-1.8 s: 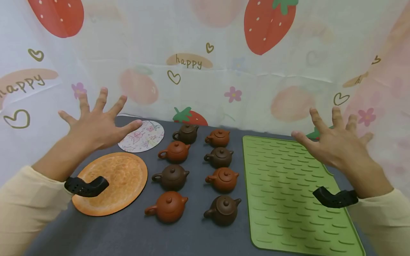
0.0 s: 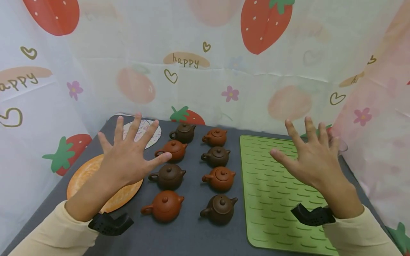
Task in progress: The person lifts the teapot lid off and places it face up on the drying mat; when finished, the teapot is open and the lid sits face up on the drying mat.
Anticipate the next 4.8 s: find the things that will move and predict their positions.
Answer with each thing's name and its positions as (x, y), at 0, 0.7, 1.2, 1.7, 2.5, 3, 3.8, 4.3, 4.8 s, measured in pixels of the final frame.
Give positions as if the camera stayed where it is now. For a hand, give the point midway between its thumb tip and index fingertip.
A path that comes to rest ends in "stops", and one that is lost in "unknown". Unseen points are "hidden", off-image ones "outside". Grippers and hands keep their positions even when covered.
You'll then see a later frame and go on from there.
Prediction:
left hand: (163, 137) (175, 151) (185, 163) (195, 173) (208, 188) (210, 195) (211, 206) stops
right hand: (273, 134) (264, 146) (257, 157) (251, 165) (237, 176) (228, 184) (219, 196) (217, 199) (219, 196)

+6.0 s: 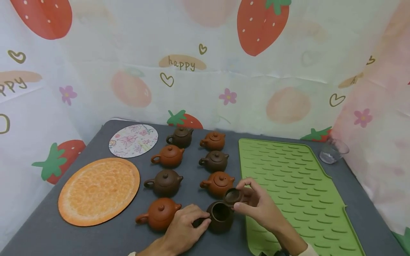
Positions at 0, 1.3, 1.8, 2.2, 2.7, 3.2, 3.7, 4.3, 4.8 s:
dark brown teapot lid: (233, 196) (287, 208) (305, 220) (316, 227) (321, 233) (324, 237) stops
left hand: (209, 213) (209, 213) (209, 213) (209, 213) (209, 213) (209, 213) (208, 211) (192, 199) (173, 193)
right hand: (231, 191) (280, 201) (295, 211) (303, 217) (309, 225) (311, 227) (311, 223) (307, 209) (292, 198)

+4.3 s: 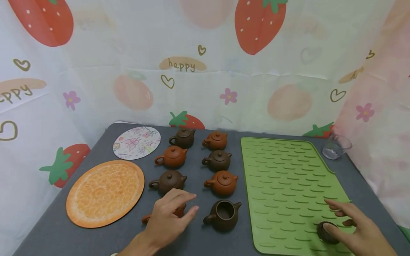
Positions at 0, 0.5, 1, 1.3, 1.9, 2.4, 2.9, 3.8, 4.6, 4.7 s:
left hand: (197, 198) (178, 192) (159, 193) (156, 196) (158, 206) (157, 208) stops
right hand: (310, 205) (295, 194) (276, 189) (263, 187) (233, 184) (210, 182) (188, 188) (165, 199) stops

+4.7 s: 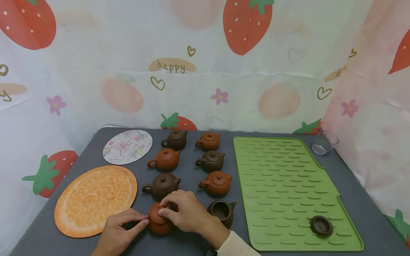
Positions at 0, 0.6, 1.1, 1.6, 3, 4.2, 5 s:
larger red clay teapot lid: (160, 213) (158, 210) (159, 205) (161, 206) (227, 202) (273, 216) (280, 223)
right hand: (160, 204) (165, 203) (161, 193) (160, 198) (221, 194) (262, 207) (270, 216)

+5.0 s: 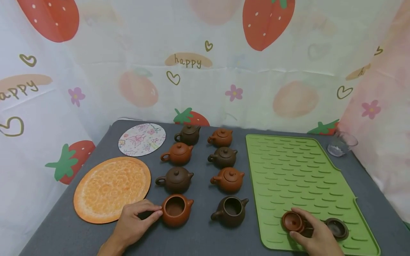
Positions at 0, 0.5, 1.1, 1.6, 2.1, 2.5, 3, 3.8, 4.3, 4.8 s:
left hand: (163, 205) (164, 205) (162, 203) (169, 186) (198, 164) (209, 156) (215, 160) (218, 173) stops
right hand: (281, 215) (280, 216) (282, 213) (288, 195) (270, 172) (257, 157) (236, 158) (226, 165) stops

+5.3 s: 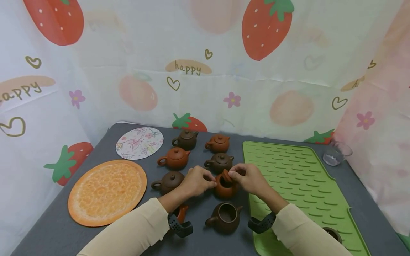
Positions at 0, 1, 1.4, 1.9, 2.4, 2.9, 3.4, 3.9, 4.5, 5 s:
small red clay teapot lid: (227, 176) (233, 170) (236, 170) (247, 169) (267, 169) (281, 177) (295, 189) (307, 197) (316, 206) (318, 207)
right hand: (225, 170) (230, 161) (231, 164) (240, 166) (258, 167) (271, 173) (284, 183) (294, 192) (302, 202) (304, 203)

